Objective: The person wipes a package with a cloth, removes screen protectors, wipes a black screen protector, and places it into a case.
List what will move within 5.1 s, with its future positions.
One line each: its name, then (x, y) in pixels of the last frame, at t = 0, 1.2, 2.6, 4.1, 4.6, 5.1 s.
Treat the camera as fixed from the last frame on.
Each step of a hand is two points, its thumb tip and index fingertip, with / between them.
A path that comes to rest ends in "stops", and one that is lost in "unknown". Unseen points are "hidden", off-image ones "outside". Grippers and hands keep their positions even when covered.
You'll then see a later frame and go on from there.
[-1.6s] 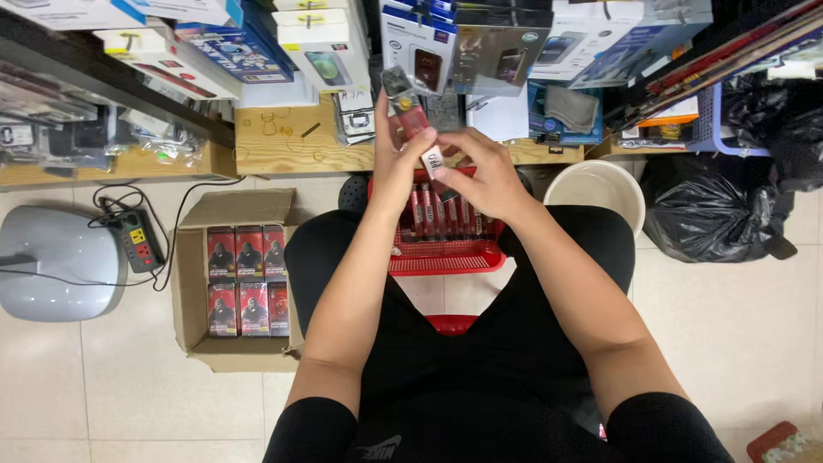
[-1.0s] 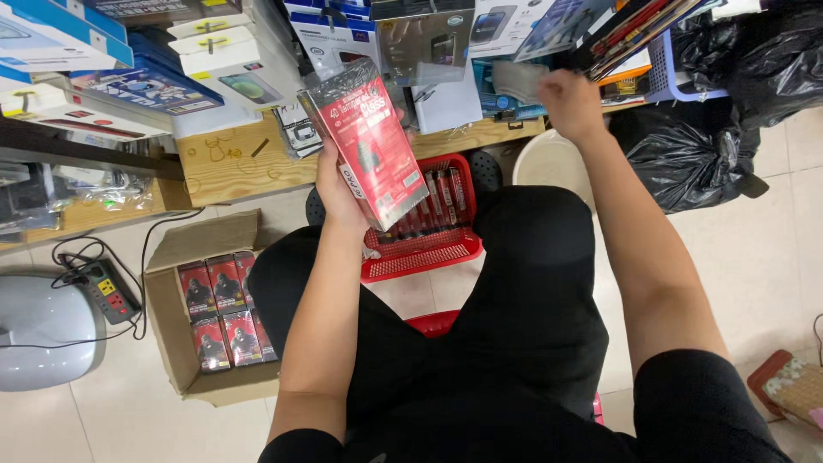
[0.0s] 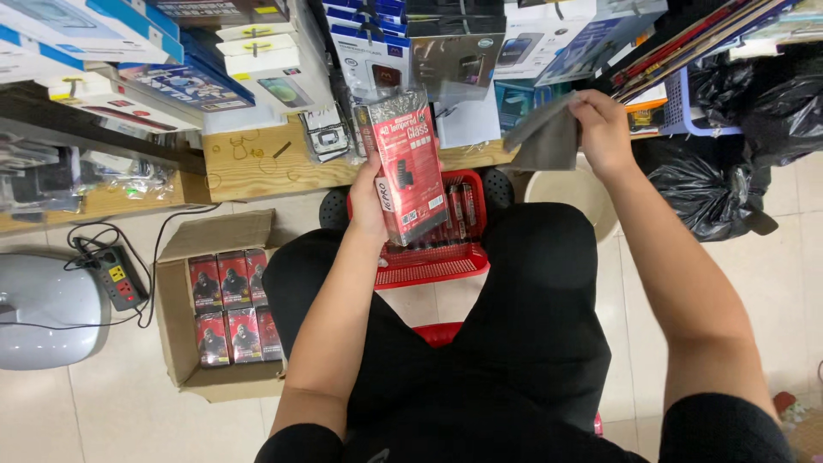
red screen protector box: (406, 168) (380, 159) (376, 162) (432, 208) (399, 188) (394, 180)
gray cleaning cloth: (547, 136) (384, 198) (394, 197) (470, 173) (486, 144) (480, 130)
left hand: (383, 144)/(413, 136) (342, 139)/(377, 129) (350, 148)/(400, 124) (423, 211)/(451, 199) (359, 172)/(406, 152) (371, 165)/(397, 153)
right hand: (573, 106)/(563, 105) (374, 239)/(368, 187) (364, 258)/(359, 202) (482, 148)/(446, 143) (567, 113)/(477, 87) (492, 132)/(495, 116)

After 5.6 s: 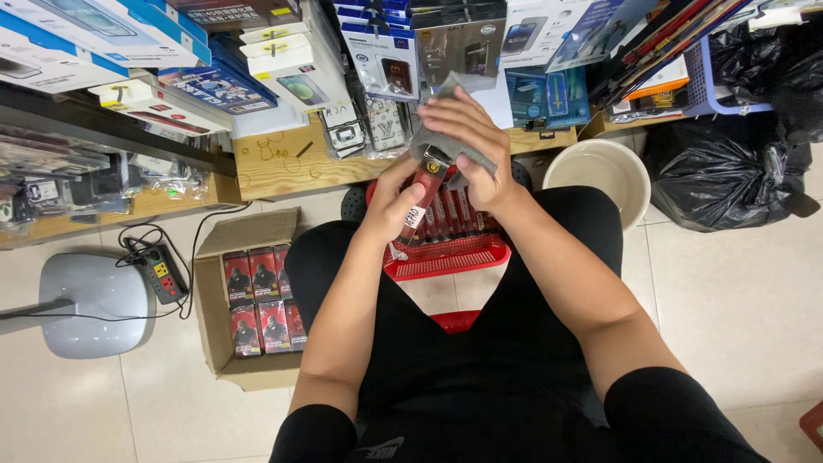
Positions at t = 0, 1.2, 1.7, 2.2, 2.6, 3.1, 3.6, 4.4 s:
red screen protector box: (424, 193) (371, 143) (415, 184) (412, 170) (398, 177) (299, 133) (341, 137) (372, 143)
gray cleaning cloth: (453, 129) (383, 188) (432, 114) (467, 106) (404, 132) (393, 194) (413, 196) (430, 137)
left hand: (429, 182)/(442, 146) (324, 134)/(378, 111) (390, 152)/(427, 142) (372, 148)/(409, 150) (358, 131)/(394, 122) (252, 137)/(279, 110) (342, 168)/(320, 142) (359, 151)/(358, 126)
right hand: (464, 158)/(425, 123) (376, 248)/(348, 206) (420, 158)/(414, 105) (500, 102)/(503, 105) (388, 199)/(371, 147) (409, 180)/(400, 216) (431, 157)/(400, 159) (436, 140)/(423, 165)

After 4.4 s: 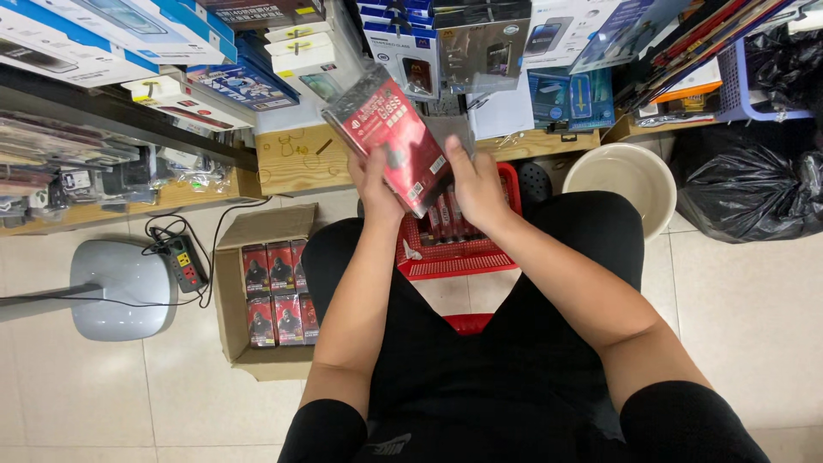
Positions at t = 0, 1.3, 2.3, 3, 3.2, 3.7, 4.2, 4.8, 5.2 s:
red screen protector box: (392, 141) (361, 135) (396, 125) (446, 170) (415, 159) (378, 135) (440, 182) (381, 125) (428, 155)
gray cleaning cloth: (450, 136) (427, 160) (420, 153) (489, 114) (487, 112) (386, 194) (433, 121) (398, 173) (470, 133)
left hand: (379, 149)/(378, 124) (333, 132)/(347, 125) (353, 130)/(398, 124) (420, 153)/(450, 151) (397, 137)/(401, 111) (352, 126)/(357, 99) (424, 147)/(415, 113) (365, 127)/(361, 98) (428, 147)/(400, 111)
right hand: (456, 140)/(442, 164) (427, 166)/(416, 145) (403, 222)/(396, 174) (520, 94)/(489, 73) (512, 99)/(516, 113) (401, 248)/(375, 211) (434, 176)/(419, 130) (421, 224)/(394, 190) (496, 140)/(457, 107)

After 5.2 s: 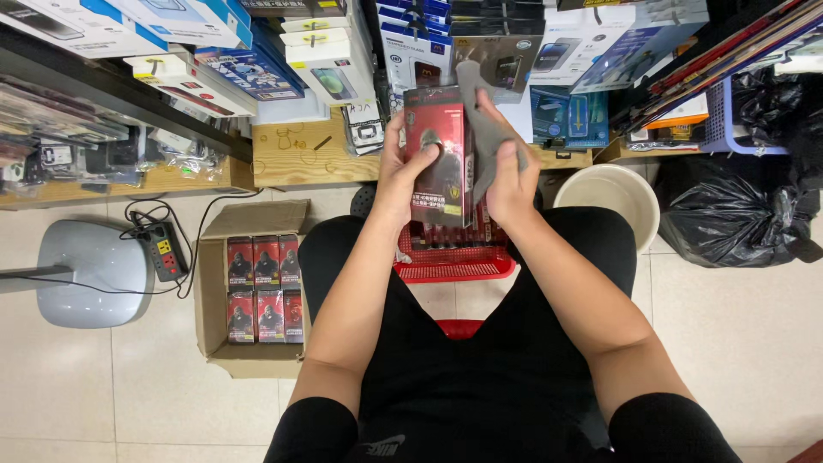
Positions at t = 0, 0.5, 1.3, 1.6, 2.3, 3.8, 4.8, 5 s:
red screen protector box: (437, 154) (382, 115) (450, 177) (443, 176) (433, 175) (408, 144) (417, 145) (430, 150)
gray cleaning cloth: (485, 135) (429, 140) (474, 137) (467, 124) (454, 126) (448, 131) (439, 137) (455, 131)
left hand: (438, 146)/(412, 109) (349, 123)/(377, 100) (429, 166)/(467, 150) (434, 162)/(447, 131) (422, 152)/(453, 132) (398, 120)/(371, 97) (435, 169)/(387, 99) (452, 188)/(409, 105)
right hand: (511, 144)/(473, 109) (429, 199)/(407, 159) (468, 142)/(473, 92) (460, 154)/(470, 104) (438, 176)/(442, 117) (464, 169)/(437, 132) (450, 187)/(429, 140) (461, 172)/(444, 127)

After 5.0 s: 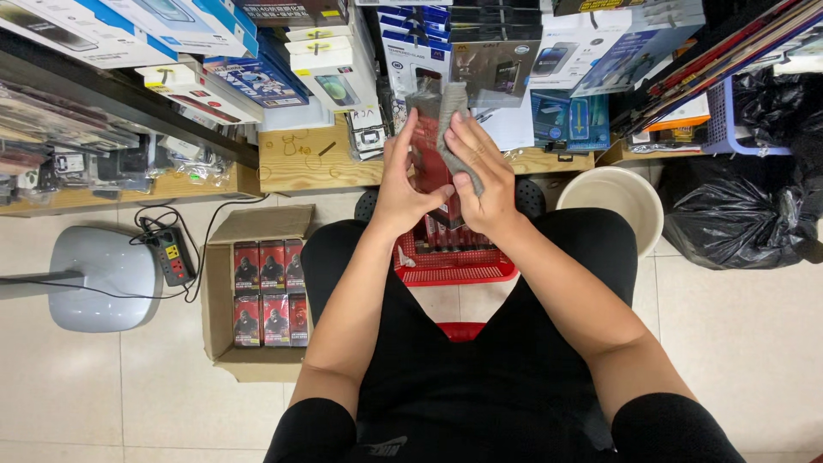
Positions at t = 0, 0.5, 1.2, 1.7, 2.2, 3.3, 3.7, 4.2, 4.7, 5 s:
red screen protector box: (431, 154) (429, 152) (388, 139) (329, 141) (358, 137) (339, 132) (386, 128) (426, 147) (443, 167) (433, 161)
gray cleaning cloth: (454, 135) (462, 126) (401, 168) (423, 198) (423, 197) (480, 173) (611, 155) (566, 120) stops
left hand: (453, 192)/(410, 111) (444, 178)/(403, 110) (382, 133)/(360, 104) (285, 133)/(297, 124) (327, 163)/(330, 138) (308, 155)/(309, 127) (336, 128)/(378, 93) (402, 128)/(426, 113) (413, 162)/(436, 143) (410, 134)/(413, 109)
right hand: (461, 175)/(443, 132) (483, 153)/(450, 122) (398, 210)/(387, 174) (442, 189)/(431, 207) (436, 157)/(432, 170) (525, 127)/(510, 137) (658, 125)/(627, 127) (592, 119)/(590, 129) (541, 87)/(524, 82) (472, 136)/(460, 127)

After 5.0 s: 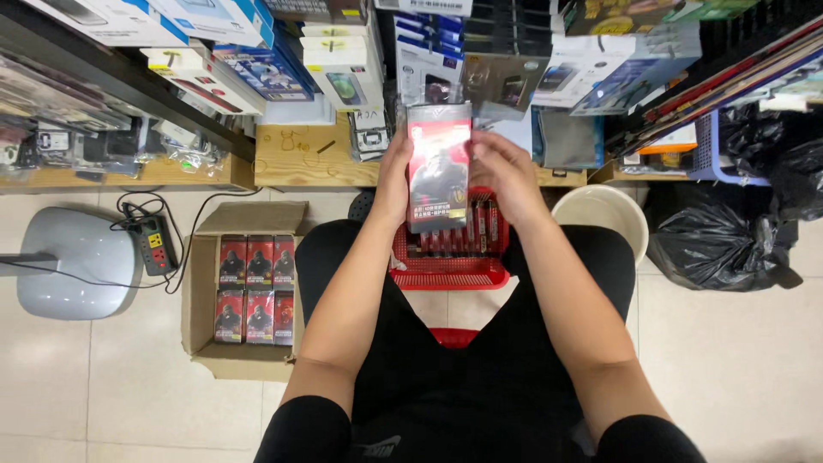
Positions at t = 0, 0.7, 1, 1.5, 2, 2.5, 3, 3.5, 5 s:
red screen protector box: (438, 167) (430, 155) (450, 156) (458, 163) (462, 165) (465, 169) (456, 162) (446, 161) (435, 164)
left hand: (419, 139)/(422, 116) (466, 175)/(403, 122) (471, 172)/(434, 123) (470, 191)/(448, 129) (467, 193)/(452, 130) (479, 203)/(441, 124) (469, 190)/(441, 127) (458, 182)/(409, 139) (452, 186)/(431, 121)
right hand: (479, 146)/(467, 136) (461, 180)/(461, 140) (466, 160)/(465, 130) (479, 151)/(470, 142) (478, 164)/(473, 135) (491, 130)/(492, 110) (490, 169)/(471, 169) (448, 172)/(459, 166) (561, 124)/(561, 121)

